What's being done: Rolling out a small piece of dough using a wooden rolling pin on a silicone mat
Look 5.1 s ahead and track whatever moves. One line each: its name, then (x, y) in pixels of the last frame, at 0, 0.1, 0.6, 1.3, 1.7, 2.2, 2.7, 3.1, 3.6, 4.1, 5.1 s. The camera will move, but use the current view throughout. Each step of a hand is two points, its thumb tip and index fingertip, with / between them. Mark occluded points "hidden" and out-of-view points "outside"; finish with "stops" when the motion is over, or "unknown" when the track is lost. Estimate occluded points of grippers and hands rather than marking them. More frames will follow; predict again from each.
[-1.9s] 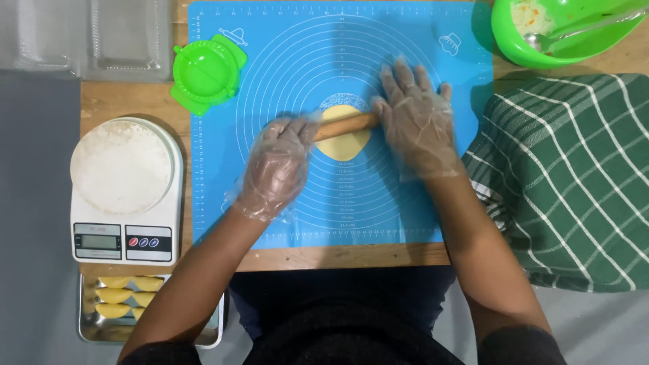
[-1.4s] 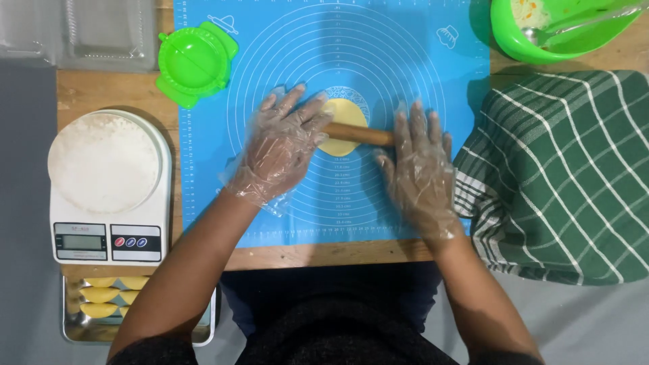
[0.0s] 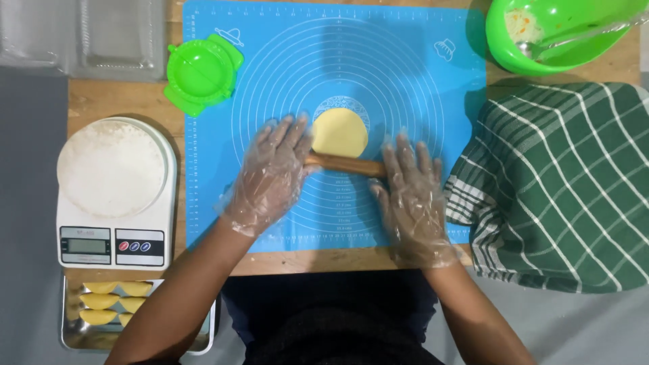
wooden rolling pin: (346, 165) (346, 164) (348, 117) (344, 144) (346, 153) (343, 143) (345, 123) (354, 141) (343, 159) (341, 145) (341, 101)
left hand: (320, 168)/(309, 136) (315, 166)/(307, 141) (328, 87)/(321, 52) (316, 145)/(311, 110) (306, 167)/(315, 139) (299, 147)/(299, 125) (315, 120)/(311, 99) (323, 139)/(325, 128) (309, 153)/(311, 134) (321, 145)/(307, 113) (323, 121)/(301, 99)
right hand: (371, 191)/(386, 146) (379, 184)/(389, 148) (381, 91)/(395, 64) (373, 142)/(382, 104) (379, 165)/(385, 122) (381, 138)/(384, 113) (376, 113)/(383, 76) (378, 163)/(395, 122) (364, 209)/(389, 166) (375, 147)/(383, 111) (374, 51)/(385, 28)

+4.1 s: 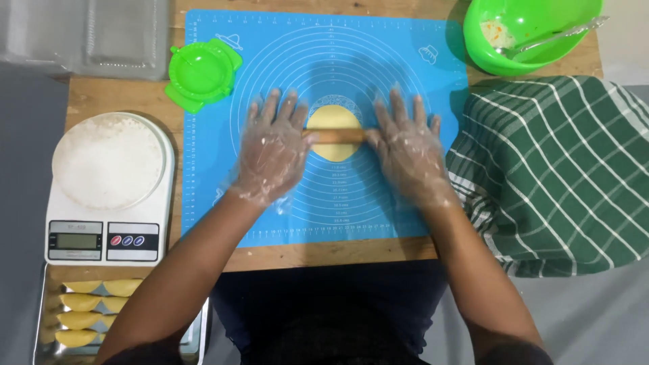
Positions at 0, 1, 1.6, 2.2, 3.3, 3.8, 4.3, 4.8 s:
wooden rolling pin: (338, 136) (336, 97) (353, 118) (351, 107) (349, 146) (334, 155) (341, 123) (337, 132)
left hand: (318, 134)/(304, 106) (319, 115)/(297, 96) (339, 108)/(328, 66) (337, 84)/(330, 46) (327, 139)/(328, 124) (303, 148)/(306, 127) (317, 120)/(306, 96) (308, 138)/(304, 108)
right hand: (370, 136)/(376, 103) (366, 49)/(375, 30) (375, 84)/(387, 56) (367, 65)/(375, 33) (363, 174)/(389, 136) (347, 214)/(367, 168) (379, 115)/(387, 89) (372, 122)/(378, 87)

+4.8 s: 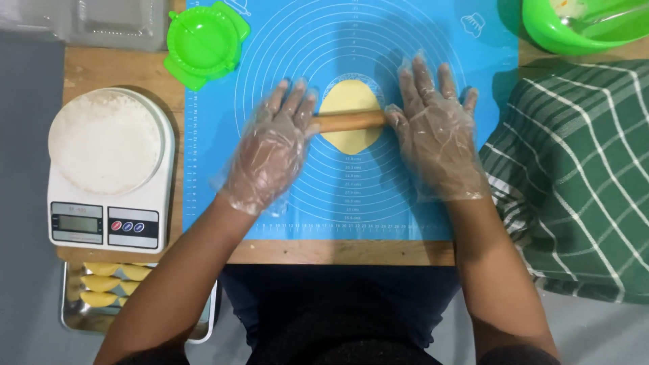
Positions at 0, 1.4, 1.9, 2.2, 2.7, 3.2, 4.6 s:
wooden rolling pin: (351, 122) (373, 142) (370, 128) (374, 121) (368, 148) (355, 131) (350, 150)
left hand: (319, 126)/(315, 92) (320, 179)/(331, 148) (324, 144)/(322, 119) (347, 125)/(339, 85) (332, 141)/(327, 118) (330, 119)/(320, 79) (309, 141)/(310, 116)
right hand: (392, 112)/(403, 70) (409, 131)/(402, 101) (419, 113)/(415, 94) (413, 112)/(424, 81) (396, 186)/(419, 146) (388, 134)/(400, 96) (388, 180)/(397, 137)

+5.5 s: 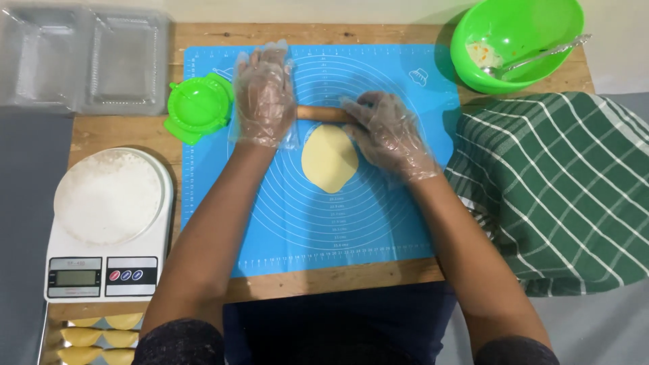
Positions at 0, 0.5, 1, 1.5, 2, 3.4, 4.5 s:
wooden rolling pin: (324, 114) (393, 89) (397, 92) (400, 101) (400, 101) (392, 98) (334, 148)
flat round piece of pale yellow dough: (330, 158) (331, 156) (333, 158) (329, 155) (339, 124) (326, 142) (328, 143)
left hand: (281, 62)/(282, 47) (332, 128)/(326, 116) (337, 125)/(330, 127) (331, 121)/(330, 122) (319, 109)/(323, 106) (353, 190)/(348, 150) (310, 125)/(302, 89)
right hand: (348, 127)/(345, 99) (409, 102)/(413, 106) (404, 104)/(413, 87) (338, 163)/(340, 138) (357, 117)/(363, 114) (404, 119)/(407, 103) (361, 152)/(352, 133)

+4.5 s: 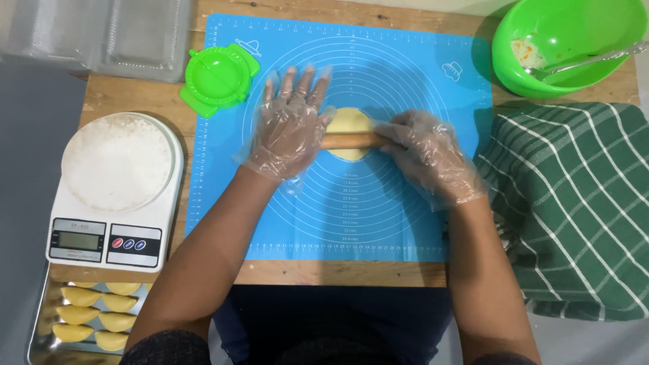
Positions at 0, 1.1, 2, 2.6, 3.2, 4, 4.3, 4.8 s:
wooden rolling pin: (355, 140) (360, 114) (360, 131) (355, 131) (358, 137) (363, 137) (365, 137) (360, 132)
left hand: (332, 112)/(328, 73) (341, 45)/(343, 5) (336, 98)/(332, 54) (328, 105)/(320, 103) (334, 119)/(329, 121) (337, 111)/(345, 107) (345, 104)/(356, 96) (334, 99)/(336, 87)
right hand: (383, 147)/(376, 126) (394, 97)/(418, 66) (387, 124)/(399, 86) (387, 140)/(380, 110) (389, 146)/(378, 119) (390, 145)/(374, 118) (391, 145)/(373, 119) (389, 138)/(381, 113)

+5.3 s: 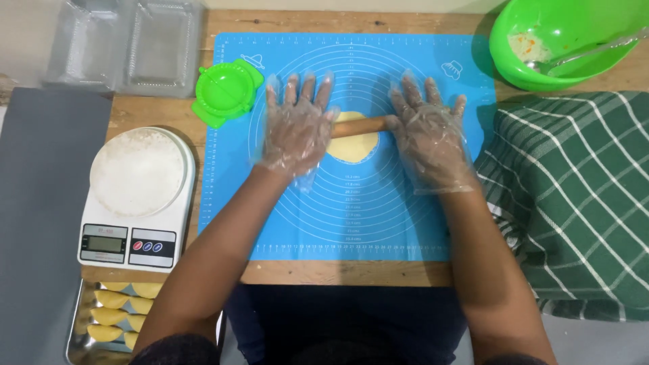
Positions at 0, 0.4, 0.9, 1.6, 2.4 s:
wooden rolling pin: (361, 126) (364, 133) (366, 146) (348, 127) (362, 140)
left hand: (332, 111)/(329, 76) (333, 148)/(330, 111) (337, 176)/(334, 131) (313, 152)/(301, 134) (338, 145)/(351, 120)
right hand: (386, 116)/(392, 92) (395, 124)/(389, 104) (412, 140)/(393, 119) (386, 113)/(388, 105) (386, 136)/(403, 95)

